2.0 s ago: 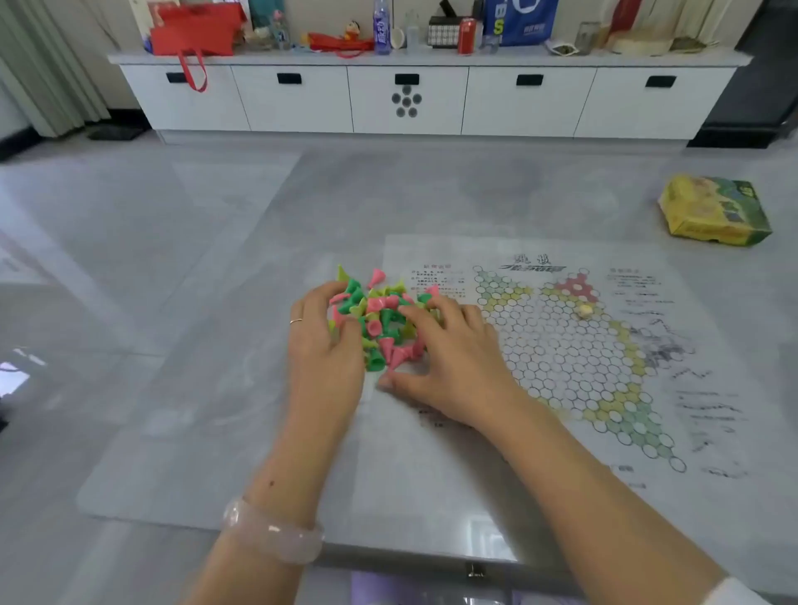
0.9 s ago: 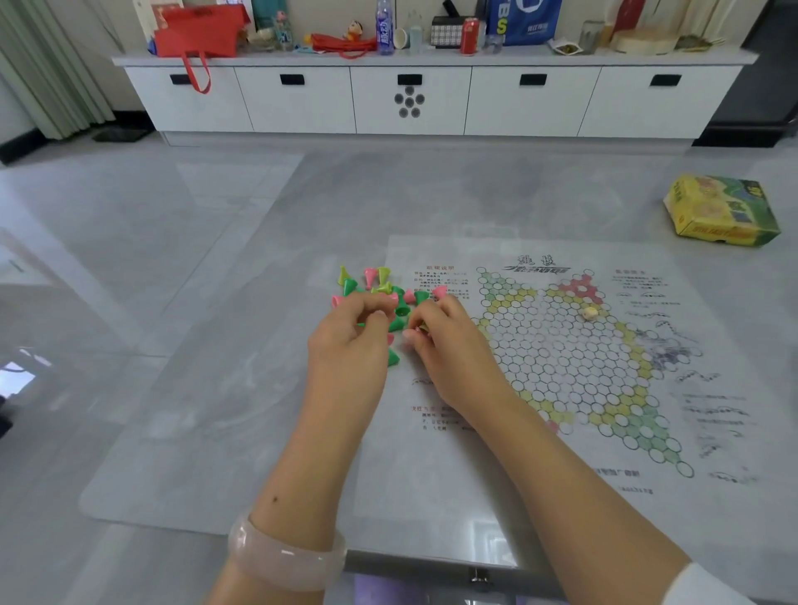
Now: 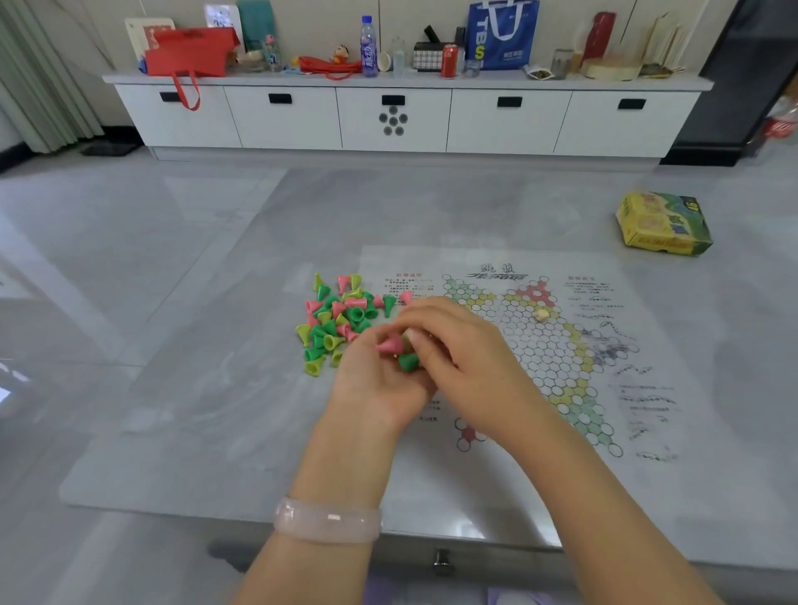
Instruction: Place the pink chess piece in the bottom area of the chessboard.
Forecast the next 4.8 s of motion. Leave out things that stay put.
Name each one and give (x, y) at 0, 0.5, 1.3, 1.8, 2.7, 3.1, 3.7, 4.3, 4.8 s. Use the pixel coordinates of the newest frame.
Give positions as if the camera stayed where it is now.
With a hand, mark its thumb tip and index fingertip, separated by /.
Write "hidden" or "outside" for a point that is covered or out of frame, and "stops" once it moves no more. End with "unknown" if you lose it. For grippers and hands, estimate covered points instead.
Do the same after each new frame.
pink cone game piece: (391, 346) (491, 376) (485, 426) (472, 433) (464, 441) stops
pink cone game piece: hidden hidden hidden hidden (395, 353) (424, 349) (497, 350) (485, 422) (481, 430)
pink cone game piece: hidden hidden hidden hidden hidden hidden hidden (354, 329) (369, 337)
green cone game piece: (408, 362) (392, 356) (362, 355) (351, 355) (371, 365) (406, 379) (368, 380) hidden hidden
left hand: (408, 317)/(419, 305) (378, 319)/(414, 311) (367, 320)/(389, 304) (356, 324)/(375, 308) (381, 334)/(407, 322) (426, 344)/(452, 329) (377, 339)/(397, 338) (362, 330)/(378, 344) (385, 334)/(378, 367)
right hand: (411, 330)/(386, 329) (478, 386)/(469, 350) (482, 409)/(474, 414) (470, 435)/(462, 434) (458, 442)/(451, 432) (441, 362)/(429, 353) (490, 356)/(490, 354) (484, 426)/(476, 426) (477, 435)/(468, 431)

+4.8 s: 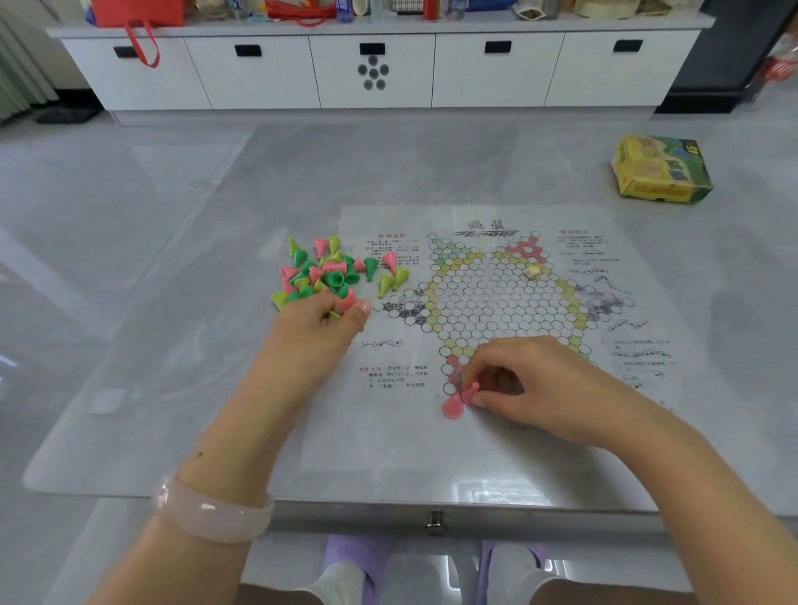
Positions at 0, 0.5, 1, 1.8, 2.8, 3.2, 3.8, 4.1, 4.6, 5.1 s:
pink cone game piece: (348, 302) (433, 334) (426, 315) (412, 294) (509, 320) (517, 345) (488, 384) stops
pink cone game piece: hidden hidden hidden hidden hidden hidden (367, 343) (374, 343) (423, 334) (436, 344)
yellow-green cone game piece: hidden (408, 342) hidden hidden hidden hidden hidden hidden (286, 362) (286, 362)
left hand: (365, 299)/(359, 333) (448, 336)/(440, 354) (357, 303)/(355, 313) (344, 299)/(324, 270) (334, 345)/(324, 337) (328, 334)/(312, 350) (371, 310)/(368, 330) (374, 308)/(384, 328) (417, 297)/(436, 340) (433, 318)/(442, 358)
right hand: (466, 400)/(457, 396) (438, 338)/(415, 317) (463, 321)/(442, 319) (423, 284)/(404, 282) (509, 314)/(503, 313) (512, 341)/(513, 344) (489, 380)/(483, 376) (487, 382)/(482, 379) (488, 338)/(478, 322) (440, 342)/(431, 345)

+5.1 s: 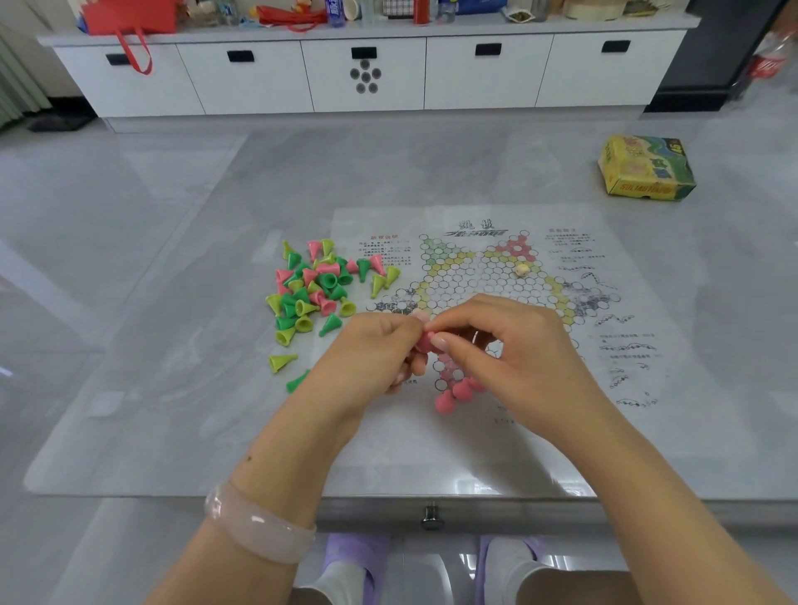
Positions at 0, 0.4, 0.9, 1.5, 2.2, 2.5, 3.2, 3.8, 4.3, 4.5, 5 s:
pink cone game piece: (425, 341) (445, 365) (442, 381) stops
pink cone game piece: hidden hidden (388, 317) (408, 318) (448, 303) (448, 293) (447, 296) (448, 295) (464, 306) (460, 308) (495, 354)
pink cone game piece: hidden hidden hidden hidden hidden hidden hidden hidden (302, 276) (299, 290) (357, 307)
left hand: (423, 316)/(432, 354) (378, 301)/(411, 311) (377, 291)/(391, 317) (398, 297)/(416, 322) (302, 263)/(312, 257) (322, 266)/(338, 255) (326, 272)/(343, 261) (317, 257)/(320, 252) (323, 274)/(316, 269) (310, 282)/(312, 273) (356, 300)/(357, 302)
right hand: (430, 339)/(420, 341) (447, 349)/(440, 357) (441, 367)/(436, 371) (428, 336)/(411, 325) (456, 290)/(445, 299) (455, 280)/(447, 292) (455, 281)/(446, 295) (456, 278)/(445, 291) (473, 288)/(461, 300) (469, 292)/(458, 303) (499, 345)/(493, 348)

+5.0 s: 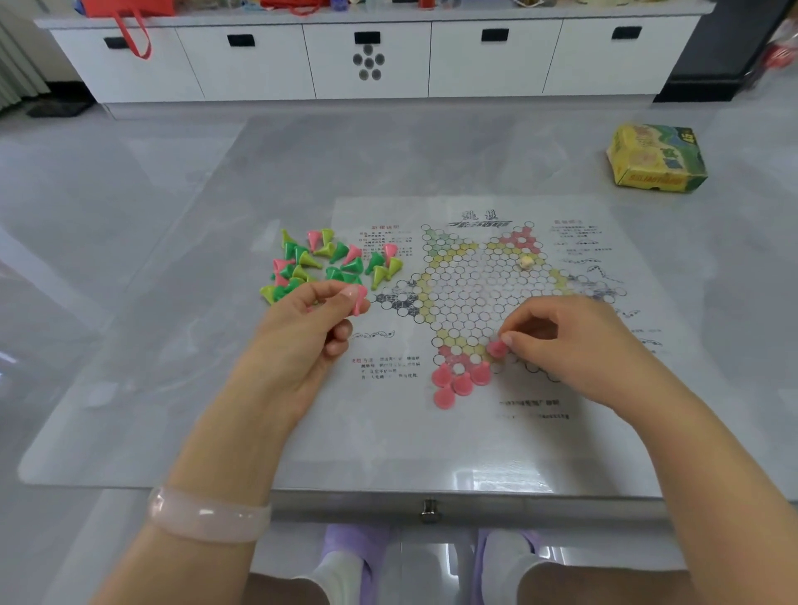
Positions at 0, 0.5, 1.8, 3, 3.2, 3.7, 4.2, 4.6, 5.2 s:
pink cone game piece: (357, 298) (368, 294) (427, 329) (481, 349) (477, 354) stops
pink cone game piece: hidden hidden hidden hidden hidden (380, 311) (426, 326) (430, 315) (430, 321)
left hand: (355, 292)/(357, 293) (359, 285)/(366, 298) (421, 314)/(428, 333) (372, 341)/(388, 319) (371, 335)/(388, 315) (394, 314)/(397, 315) (417, 318)/(428, 314) (408, 321)/(415, 304) (422, 316)/(434, 333)
right hand: (502, 339)/(495, 342) (502, 351)/(496, 358) (451, 311)/(439, 312) (487, 333)/(477, 347) (481, 337)/(473, 349) (476, 333)/(470, 345) (438, 309)/(424, 314) (433, 319)/(417, 308) (438, 305)/(428, 314)

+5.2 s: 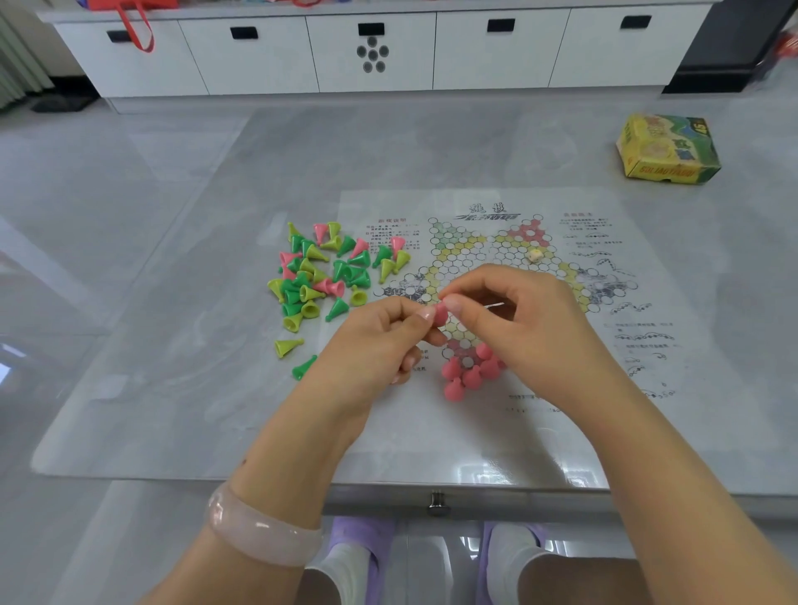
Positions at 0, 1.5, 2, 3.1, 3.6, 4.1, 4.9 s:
pink cone game piece: (440, 314) (467, 359) stops
pink cone game piece: hidden (391, 347) (403, 357) (482, 279) (479, 302) (465, 338) (464, 340)
pink cone game piece: hidden hidden hidden (355, 287) (373, 314) (370, 312) (379, 312)
left hand: (432, 310)/(444, 326) (391, 329)/(399, 299) (398, 307)/(431, 298) (350, 261)/(361, 269) (383, 292)/(399, 291) (381, 284)/(393, 285) (389, 287)/(398, 287)
right hand: (448, 298)/(439, 308) (458, 308)/(439, 308) (410, 351)/(390, 346) (492, 273)/(479, 277) (490, 294)/(472, 294) (473, 322)/(461, 333) (466, 307)/(455, 316)

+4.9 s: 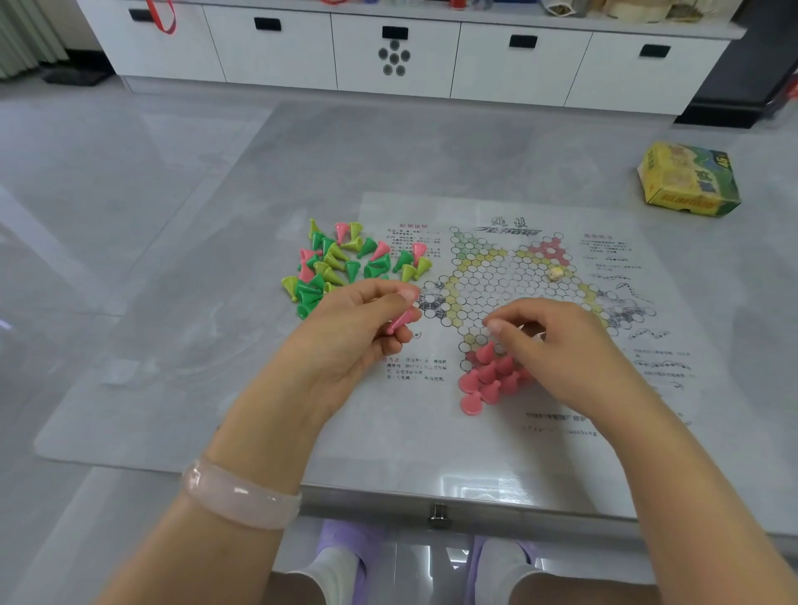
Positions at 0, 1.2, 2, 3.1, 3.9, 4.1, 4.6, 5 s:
pink cone game piece: (404, 319) (429, 320) (468, 360) (468, 355) (467, 363) stops
left hand: (416, 295)/(426, 296) (432, 298)/(432, 304) (419, 296)/(423, 301) (425, 294)/(428, 300) stops
right hand: (490, 321)/(479, 329) (433, 337)/(424, 329) (471, 338)/(469, 354) (479, 326)/(472, 333) (467, 340)/(467, 356) (472, 340)/(465, 346) (491, 334)/(481, 337) (492, 332)/(486, 338)

